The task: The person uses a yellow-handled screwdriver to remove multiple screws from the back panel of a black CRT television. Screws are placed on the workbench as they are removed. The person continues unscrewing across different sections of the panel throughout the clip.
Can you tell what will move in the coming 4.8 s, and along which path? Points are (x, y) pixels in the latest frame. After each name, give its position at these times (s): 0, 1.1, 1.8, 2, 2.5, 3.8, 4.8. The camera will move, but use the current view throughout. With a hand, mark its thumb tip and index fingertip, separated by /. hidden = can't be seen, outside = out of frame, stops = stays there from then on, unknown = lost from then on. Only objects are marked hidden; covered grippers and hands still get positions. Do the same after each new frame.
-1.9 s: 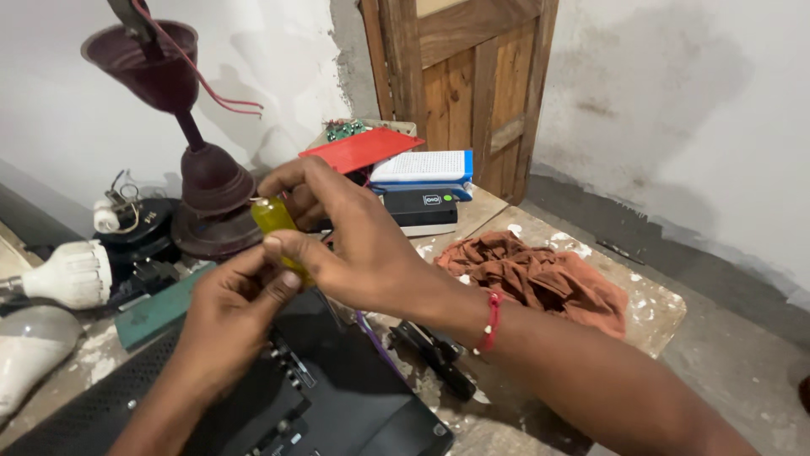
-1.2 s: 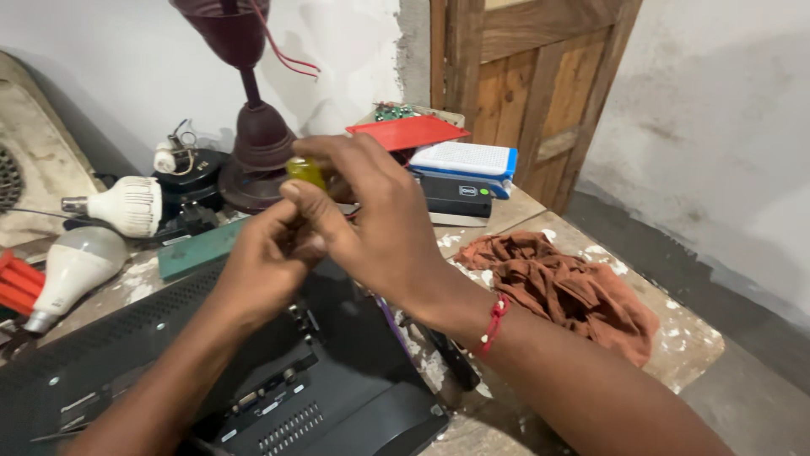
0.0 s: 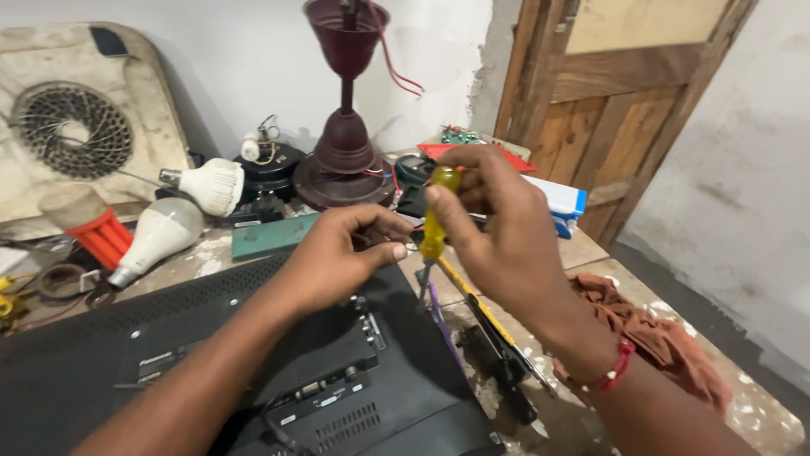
left hand: (404, 254)/(408, 235) (303, 276)/(292, 258) stops
right hand: (435, 194)/(448, 167) (436, 199)/(444, 163) (447, 207)/(450, 164) (457, 204)/(444, 164) (451, 203)/(449, 170) (414, 215)/(417, 172) (425, 215)/(424, 176)

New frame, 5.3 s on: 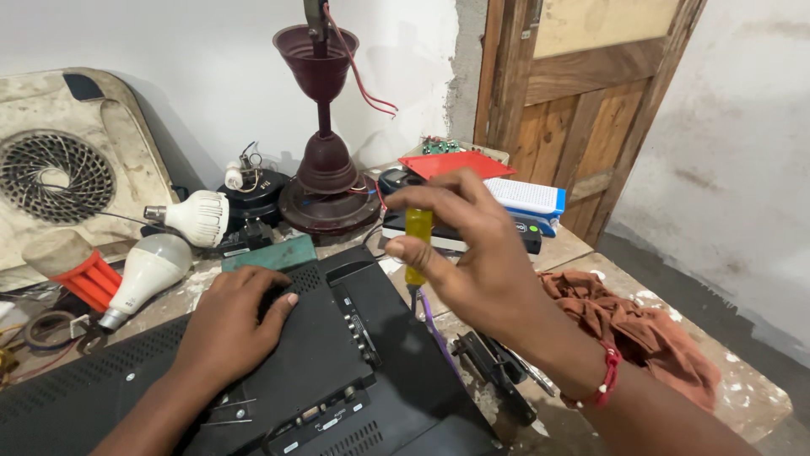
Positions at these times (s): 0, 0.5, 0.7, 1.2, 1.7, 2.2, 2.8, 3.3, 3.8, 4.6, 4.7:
yellow-handled screwdriver: (416, 263) (415, 255) (414, 263) (414, 254) (420, 251) (424, 249) (428, 246) stops
small metal screw: (413, 319) (410, 320) (406, 319) (399, 320) (399, 318) (401, 319) (412, 320) (432, 317) (432, 316) (439, 322) (437, 323)
right hand: (392, 247)/(396, 201) (412, 222)/(406, 187) (392, 247)/(406, 200) (419, 226)/(403, 188) (434, 215)/(413, 178) (438, 218)/(416, 176) (439, 206)/(428, 166) (425, 216)/(427, 156) (407, 233)/(421, 182) (429, 215)/(421, 168) (410, 235)/(418, 186)

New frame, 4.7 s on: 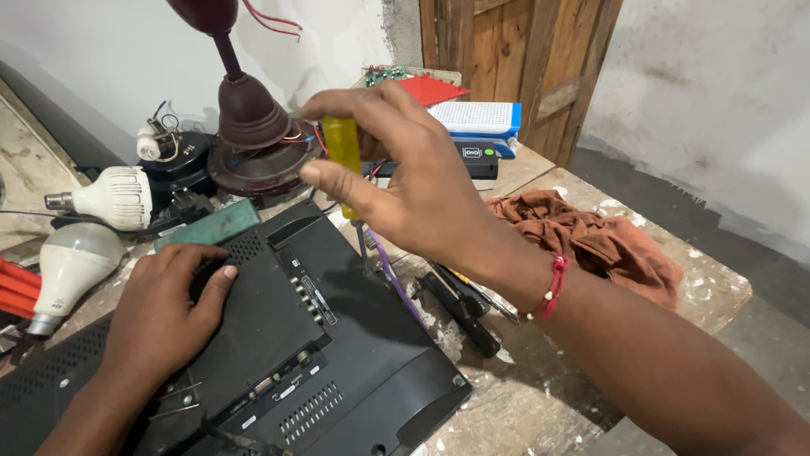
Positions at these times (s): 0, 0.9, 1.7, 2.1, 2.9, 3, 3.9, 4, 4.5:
yellow-handled screwdriver: (349, 193) (349, 190) (359, 193) (355, 195) (457, 100) (496, 88) (535, 98) (537, 96) (532, 100)
left hand: (230, 274)/(220, 256) (229, 273)/(219, 257) (229, 272)/(219, 257) (231, 273)/(221, 256) (361, 276)/(367, 262) (363, 275)/(366, 262) (430, 228)/(425, 227) (437, 231)/(434, 229) (436, 215)/(432, 210)
right hand: (320, 178)/(317, 117) (308, 174)/(304, 101) (346, 153)/(330, 88) (316, 166)/(324, 99) (456, 35)/outside (509, 21)/outside (549, 43)/(565, 36) (551, 41)/(567, 35) (544, 44)/(561, 36)

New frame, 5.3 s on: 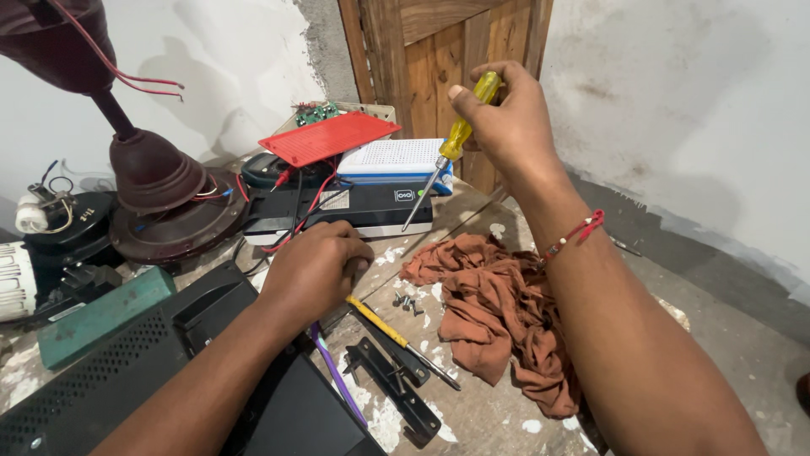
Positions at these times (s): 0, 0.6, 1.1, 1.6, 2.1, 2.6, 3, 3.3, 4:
yellow-handled screwdriver: (453, 144) (450, 146) (441, 147) (428, 144) (338, 158) (270, 217) (269, 235) (235, 269) (199, 278)
left hand: (357, 265)/(367, 260) (354, 261)/(355, 243) (199, 294)/(190, 279) (124, 361)/(113, 346) (115, 380)/(106, 353) (142, 363)/(134, 322) (133, 368)/(119, 335) (138, 375)/(129, 330) (138, 346)/(133, 312)
right hand: (453, 90)/(471, 80) (450, 95)/(467, 83) (438, 94)/(459, 83) (432, 93)/(450, 74) (340, 97)/(347, 67) (263, 164)/(272, 135) (264, 183)/(272, 150) (232, 224)/(229, 176) (196, 242)/(177, 167)

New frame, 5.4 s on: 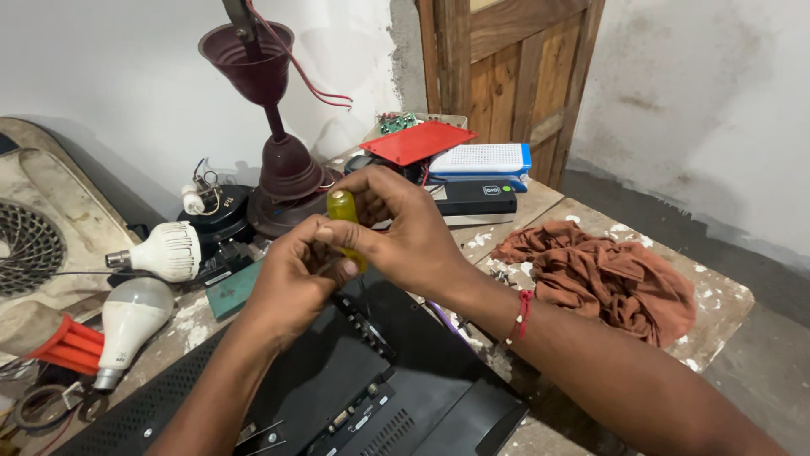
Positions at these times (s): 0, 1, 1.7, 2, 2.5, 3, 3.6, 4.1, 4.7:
yellow-handled screwdriver: (352, 248) (346, 245) (348, 250) (341, 251) (324, 247) (329, 241) (337, 246) (337, 251) (345, 252)
left hand: (357, 265)/(356, 235) (364, 275)/(351, 245) (352, 271)/(356, 248) (355, 272)/(348, 239) (343, 258)/(331, 242) (346, 255)/(335, 233) (301, 209)/(312, 182) (308, 214)/(306, 189) (314, 214)/(317, 180)
right hand: (323, 233)/(336, 202) (317, 228)/(339, 193) (342, 224)/(312, 192) (338, 216)/(312, 182) (363, 222)/(357, 208) (331, 231)/(320, 206) (329, 237)/(319, 212) (337, 233)/(323, 219) (331, 250)/(319, 222)

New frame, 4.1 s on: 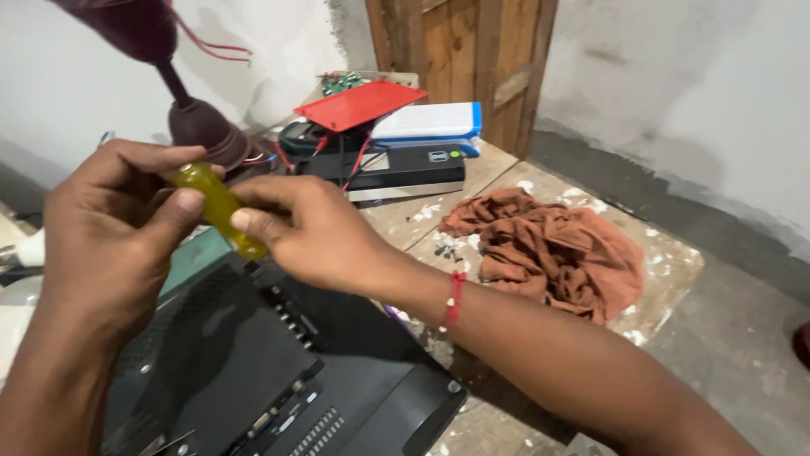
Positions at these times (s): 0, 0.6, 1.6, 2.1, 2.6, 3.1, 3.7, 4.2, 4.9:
yellow-handled screwdriver: (243, 237) (248, 239) (241, 237) (248, 232) (259, 228) (251, 228) (244, 227) (241, 225) (395, 97)
left hand: (200, 196)/(193, 165) (199, 196)/(200, 155) (210, 200)/(208, 164) (219, 193)/(218, 140) (200, 181)/(206, 151) (253, 197)/(214, 157) (254, 189)/(204, 156) (241, 190)/(195, 158) (281, 300)/(284, 287)
right hand: (238, 217)/(223, 200) (230, 237)/(216, 205) (224, 219)/(217, 188) (243, 221)/(224, 187) (257, 220)/(246, 196) (236, 246)/(242, 200) (236, 248)/(240, 201) (242, 248)/(244, 195) (404, 70)/(406, 71)

